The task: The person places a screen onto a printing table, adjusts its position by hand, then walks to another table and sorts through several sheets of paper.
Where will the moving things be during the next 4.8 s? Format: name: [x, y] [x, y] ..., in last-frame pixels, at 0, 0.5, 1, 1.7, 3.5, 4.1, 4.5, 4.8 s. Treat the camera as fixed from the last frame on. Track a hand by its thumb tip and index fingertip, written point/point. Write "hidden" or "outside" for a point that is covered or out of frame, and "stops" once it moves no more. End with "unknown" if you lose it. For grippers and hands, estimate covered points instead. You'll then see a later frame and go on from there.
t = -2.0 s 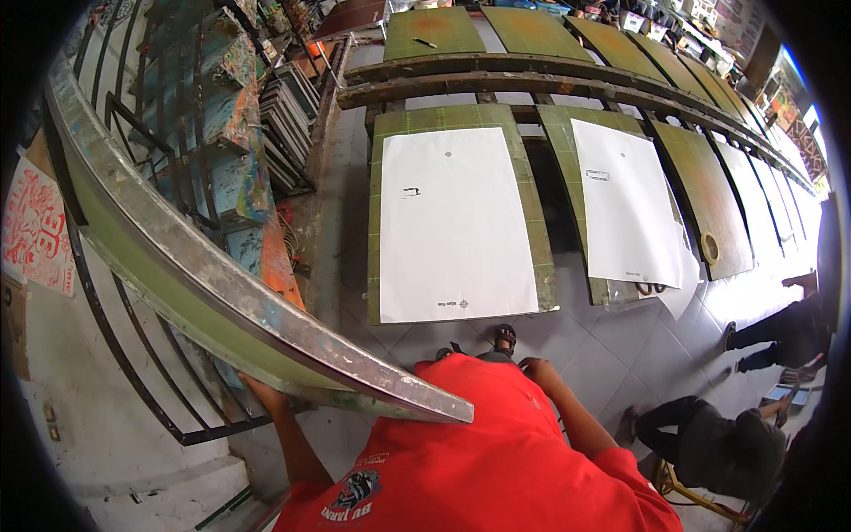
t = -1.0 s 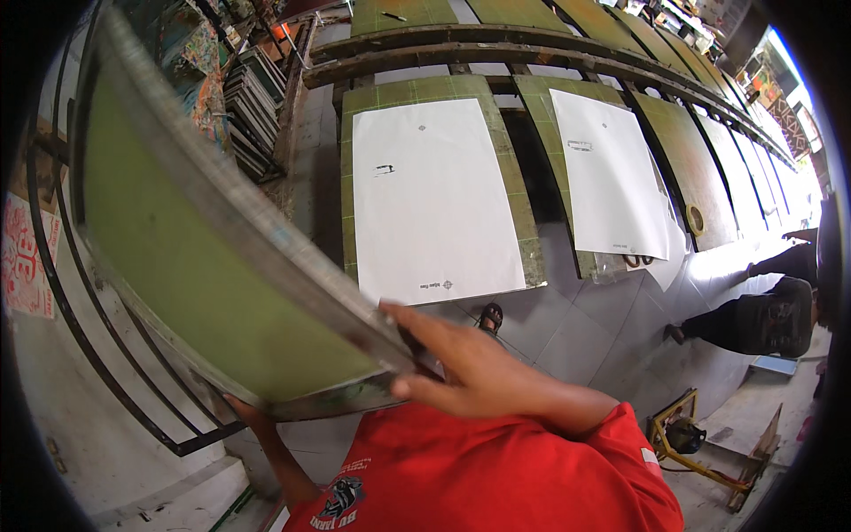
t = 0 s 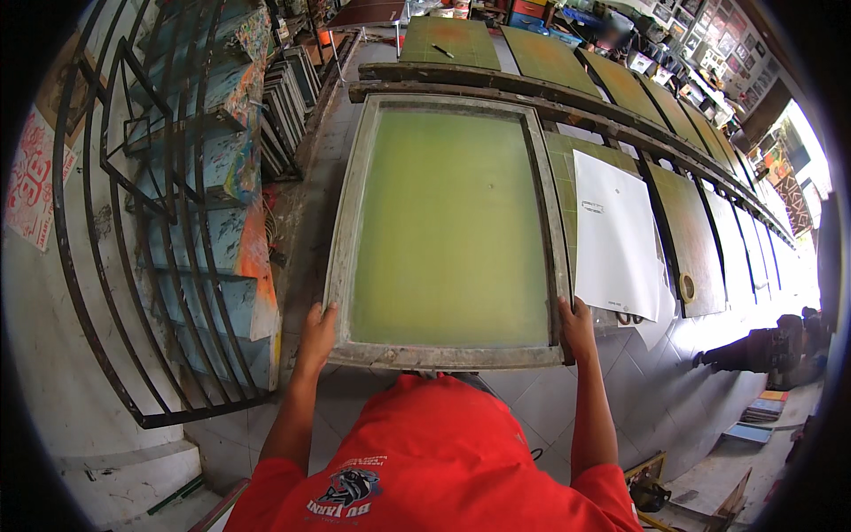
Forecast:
left hand: [335, 301]/[325, 304] [331, 295]/[333, 307] [335, 294]/[337, 304] [336, 294]/[338, 291] [334, 300]/[337, 296] stops

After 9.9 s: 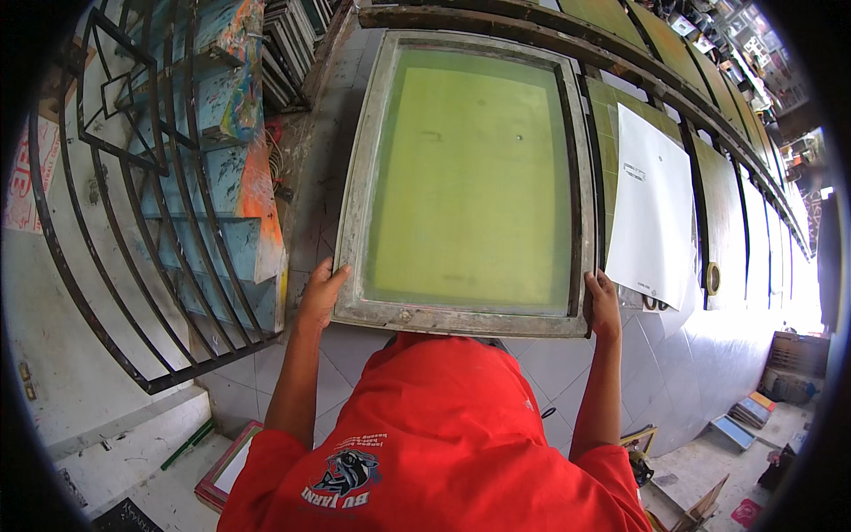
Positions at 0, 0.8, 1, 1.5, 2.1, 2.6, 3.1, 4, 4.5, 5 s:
left hand: [348, 265]/[352, 259] [348, 266]/[352, 259] [348, 267]/[353, 258] [348, 267]/[353, 259] [343, 266]/[350, 257] [345, 265]/[339, 243] [365, 269]/[366, 248] stops
right hand: [587, 275]/[586, 271] [587, 275]/[582, 270] [587, 274]/[580, 270] [587, 274]/[581, 274] [584, 276]/[579, 269] [553, 296]/[561, 273] [565, 293]/[568, 270] [549, 295]/[564, 270] [550, 294]/[568, 270] [537, 291]/[559, 267]

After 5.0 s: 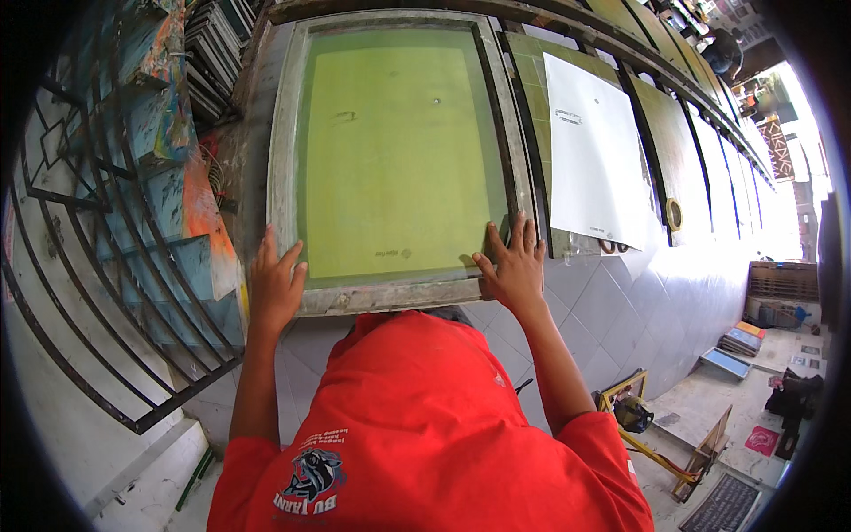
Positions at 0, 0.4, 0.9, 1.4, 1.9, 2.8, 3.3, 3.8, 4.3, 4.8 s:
green mesh printing screen: [398, 154] [397, 155] [392, 146] [397, 147] [395, 147] [392, 138] stops
right hand: [480, 253]/[499, 224] [488, 252]/[509, 225] [495, 250]/[511, 222] [499, 249]/[513, 222] [496, 252]/[511, 224] [461, 105]/[480, 85] [467, 98]/[484, 83] [470, 104]/[487, 85] [319, 109]/[329, 85] [312, 100]/[316, 81]

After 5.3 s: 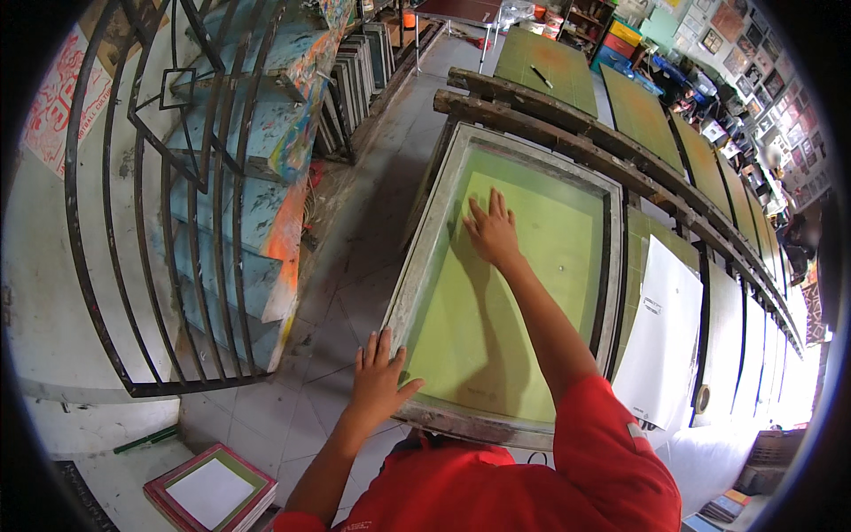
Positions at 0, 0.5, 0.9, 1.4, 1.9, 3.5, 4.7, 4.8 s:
green mesh printing screen: [511, 277] [508, 280] [513, 288] [516, 296] [531, 309] hidden [220, 515] [216, 514]
white printed paper sheet: [508, 283] [505, 287] [510, 293] [513, 302] [528, 316] hidden [219, 516] [216, 514]
left hand: [416, 382]/[401, 350] [373, 364]/[378, 357] [368, 361]/[372, 351] [350, 348]/[373, 348] [346, 348]/[369, 339] unknown
right hand: [468, 223]/[475, 200] [499, 439]/[505, 424] [508, 437]/[510, 426] [512, 447]/[515, 423] [530, 456]/[538, 429] unknown

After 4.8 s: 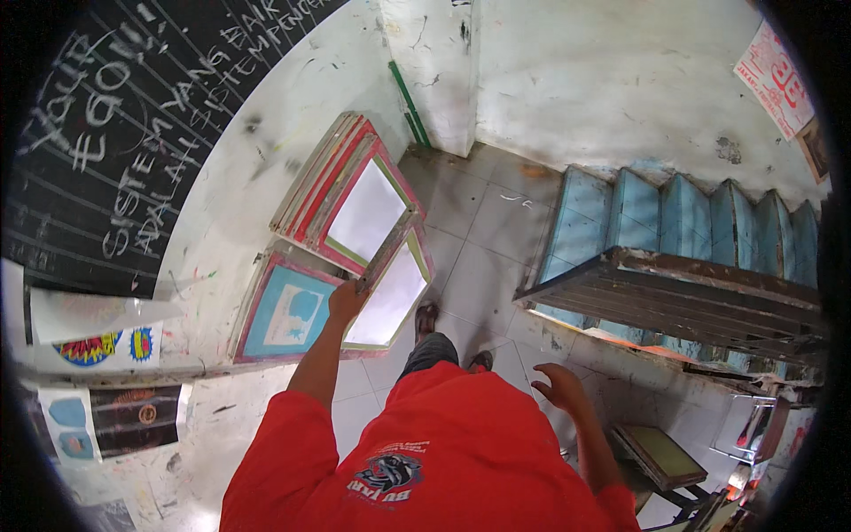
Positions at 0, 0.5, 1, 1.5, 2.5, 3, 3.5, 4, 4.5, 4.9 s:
green mesh printing screen: [391, 295] [386, 233] [384, 228] [380, 232] [390, 209] [390, 209] [390, 209] [390, 209] [390, 209] hidden
white printed paper sheet: [392, 298] [388, 235] [385, 229] [382, 231] [389, 215] [389, 215] [389, 215] [389, 215] [389, 215] hidden
left hand: [371, 291]/[358, 290] [367, 225]/[356, 223] [362, 217]/[352, 215] [356, 218]/[345, 215] [453, 282]/[451, 283] [495, 416]/[495, 409] [558, 437]/[555, 425] [561, 403]/[558, 400] [594, 349]/[587, 349] [629, 364]/[623, 362]
right hand: [534, 386]/[537, 370] [514, 339]/[524, 330] [507, 335]/[519, 329] [507, 349]/[519, 344] [433, 441]/[437, 444] [411, 483]/[407, 481] [469, 518]/[466, 515] [618, 522]/[623, 514] [663, 476]/[656, 475] [670, 464]/[668, 473]

